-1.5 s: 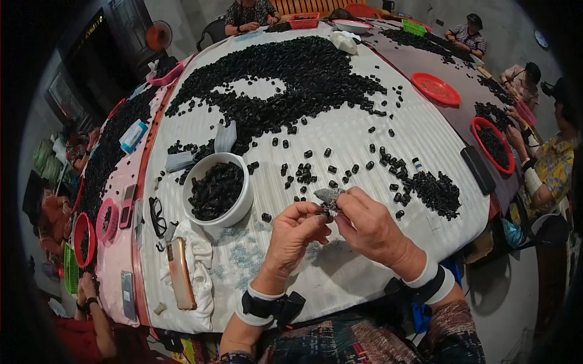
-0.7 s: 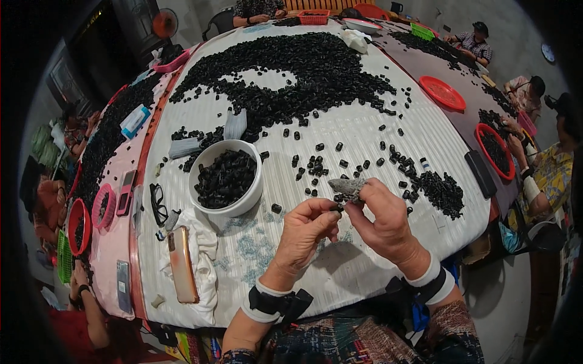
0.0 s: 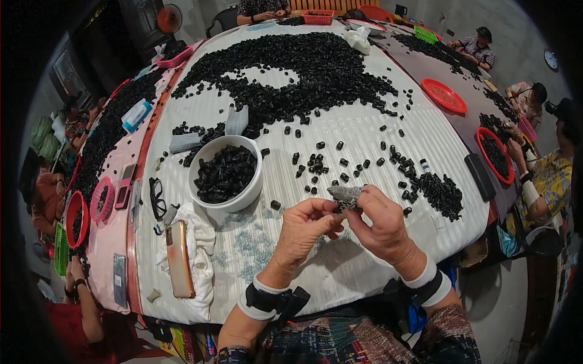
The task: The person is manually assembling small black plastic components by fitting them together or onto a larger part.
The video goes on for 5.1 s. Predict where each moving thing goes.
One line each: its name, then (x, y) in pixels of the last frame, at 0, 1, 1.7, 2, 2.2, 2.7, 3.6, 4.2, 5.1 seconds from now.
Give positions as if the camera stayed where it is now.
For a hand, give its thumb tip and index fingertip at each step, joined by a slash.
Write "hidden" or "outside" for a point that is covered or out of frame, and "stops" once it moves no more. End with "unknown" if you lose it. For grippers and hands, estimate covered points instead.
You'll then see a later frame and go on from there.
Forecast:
gray pointed putty-like tool: (345, 195) (338, 179) (297, 186) (294, 202) (294, 205) (297, 216) (297, 194) (294, 193) (294, 201)
small black plastic cap: (338, 210) (348, 232) (348, 242) (346, 236) (344, 237) (346, 244) (347, 239) (347, 239) (341, 230)
left hand: (336, 214)/(333, 210) (344, 239)/(343, 229) (345, 249)/(347, 240) (344, 243)/(344, 236) (341, 243)/(343, 236) (344, 250)/(343, 244) (344, 246)/(344, 239) (344, 247)/(344, 240) (340, 236)/(340, 230)
right hand: (352, 211)/(354, 202) (344, 194)/(340, 185) (306, 192)/(302, 186) (304, 211)/(305, 206) (305, 219)/(305, 212) (306, 234)/(307, 222) (311, 213)/(306, 200) (308, 210)/(302, 199) (308, 219)/(304, 206)

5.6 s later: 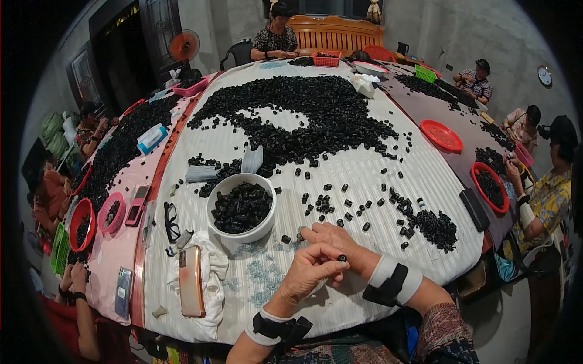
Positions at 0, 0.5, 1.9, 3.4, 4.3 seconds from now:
gray pointed putty-like tool: (302, 233) (317, 214) (347, 237) (336, 243) (338, 248)
small black plastic cap: (343, 258) (331, 250) (340, 249) (337, 254) (338, 257)
left hand: (340, 265)/(341, 258) (332, 255)/(331, 250) (338, 253)/(339, 250) (333, 255)/(335, 255) (338, 259)/(339, 261)
right hand: (312, 252)/(311, 239) (323, 231)/(325, 222) (348, 249)/(348, 239) (337, 267)/(341, 248) (339, 269)/(346, 259)

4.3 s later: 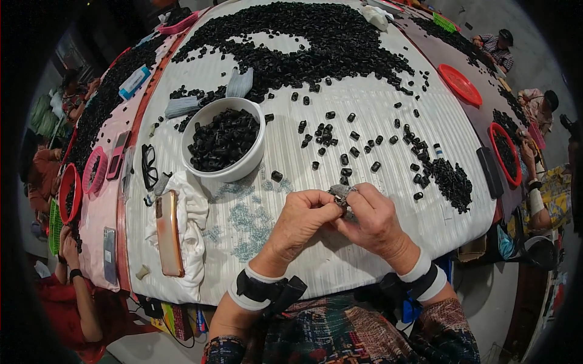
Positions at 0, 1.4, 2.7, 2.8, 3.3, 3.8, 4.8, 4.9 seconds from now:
gray pointed putty-like tool: (341, 192) (345, 195) (299, 106) (304, 132) (292, 155) (314, 142) (368, 185) (375, 176)
small black plastic cap: (277, 177) (277, 177) (277, 177) (277, 177) (296, 172) (315, 165) (336, 186) (338, 189)
left hand: (340, 207)/(341, 209) (343, 207)/(344, 212) (352, 213)/(351, 226) (362, 236)/(358, 247) (353, 228)/(352, 242) (306, 168)/(313, 162) (331, 190)/(334, 180) (334, 195)/(335, 184)
right hand: (341, 218)/(351, 207) (345, 217)/(355, 207) (298, 130)/(299, 119) (308, 149)/(307, 137) (306, 175)/(299, 158) (325, 167)/(323, 150) (376, 202)/(373, 192) (381, 197)/(376, 184)

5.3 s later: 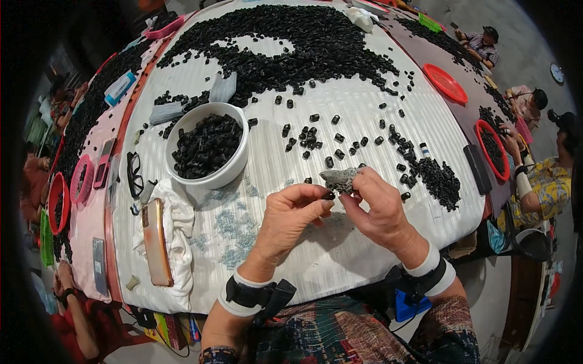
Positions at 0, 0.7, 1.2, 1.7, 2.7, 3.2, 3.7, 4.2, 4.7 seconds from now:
gray pointed putty-like tool: (340, 179) (337, 178) (342, 159) (309, 165) (321, 170) (320, 178) (321, 184) (316, 180) (324, 185)
small black plastic cap: (329, 196) (326, 195) (295, 170) (287, 167) (315, 184) (316, 189) (317, 196) (314, 194) (320, 201)
left hand: (327, 203)/(327, 193) (325, 202)/(324, 194) (298, 179)/(299, 170) (288, 174)/(288, 166) (313, 190)/(314, 183) (316, 192)/(316, 186) (312, 196)/(317, 192) (308, 194)/(312, 193) (316, 198)/(319, 198)
right hand: (349, 198)/(347, 184) (345, 196)/(336, 183) (346, 180)/(342, 169) (318, 178)/(314, 173) (330, 183)/(331, 176) (332, 189)/(330, 181) (333, 199)/(329, 189) (315, 212)/(320, 186) (323, 208)/(330, 197)

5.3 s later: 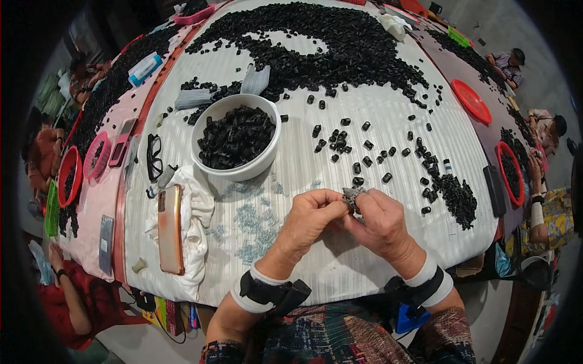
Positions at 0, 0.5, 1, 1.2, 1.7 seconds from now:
gray pointed putty-like tool: (353, 196) (366, 181) (352, 144) (299, 98) (365, 116)
small black plastic cap: (350, 207) (353, 202) (343, 176) (289, 128) hidden
left hand: (346, 203)/(348, 205) (346, 206)/(349, 206) (336, 190)/(347, 196) (331, 183)/(346, 197) (329, 188)/(338, 192)
right hand: (349, 212)/(361, 210) (361, 211)/(369, 194) (355, 171)/(353, 156) (301, 123)/(302, 113) (371, 132)/(372, 125)

